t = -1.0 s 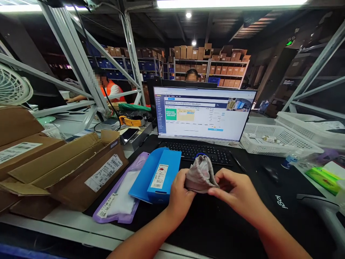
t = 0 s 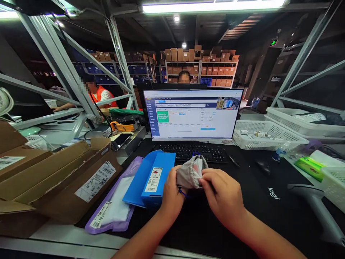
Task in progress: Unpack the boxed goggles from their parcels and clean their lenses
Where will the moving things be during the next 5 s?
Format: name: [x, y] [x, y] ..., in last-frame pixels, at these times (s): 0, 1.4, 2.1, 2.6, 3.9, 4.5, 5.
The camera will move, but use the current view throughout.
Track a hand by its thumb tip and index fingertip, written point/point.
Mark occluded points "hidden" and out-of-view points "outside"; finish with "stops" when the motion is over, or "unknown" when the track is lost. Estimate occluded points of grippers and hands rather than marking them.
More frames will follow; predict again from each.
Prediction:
grey drawstring pouch: [189, 174] [199, 162] [186, 189] stops
white translucent wrapping sleeve: [198, 168] [232, 152] [207, 153] [194, 161] [202, 163] [186, 177] [184, 180]
goggles with orange mirrored lens: hidden [229, 153] [204, 154] [192, 162] [170, 149] [166, 150] [181, 157]
left hand: [185, 182]/[183, 168] [181, 168]/[179, 164] [183, 172]/[180, 160] [179, 171]/[180, 171] [151, 158]/[152, 162] [146, 159]/[150, 164] [161, 164]/[164, 166]
right hand: [205, 177]/[202, 179] [225, 157]/[222, 152] [214, 157]/[212, 152] [204, 161]/[202, 160] [220, 153]/[220, 151] [201, 184]/[196, 186] [198, 161]/[194, 160]

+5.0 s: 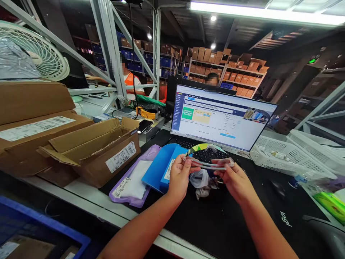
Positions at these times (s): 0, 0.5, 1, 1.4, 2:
goggles with orange mirrored lens: [209, 156] [220, 162] [229, 183] [234, 182] [237, 180]
left hand: [192, 157]/[190, 159] [206, 168]/[200, 171] [205, 178]/[201, 187] [213, 186]/[217, 167] [225, 182]/[231, 159]
right hand: [226, 164]/[219, 163] [243, 174]/[240, 178] [257, 178]/[249, 179] [264, 174]/[253, 173] [270, 178]/[259, 176]

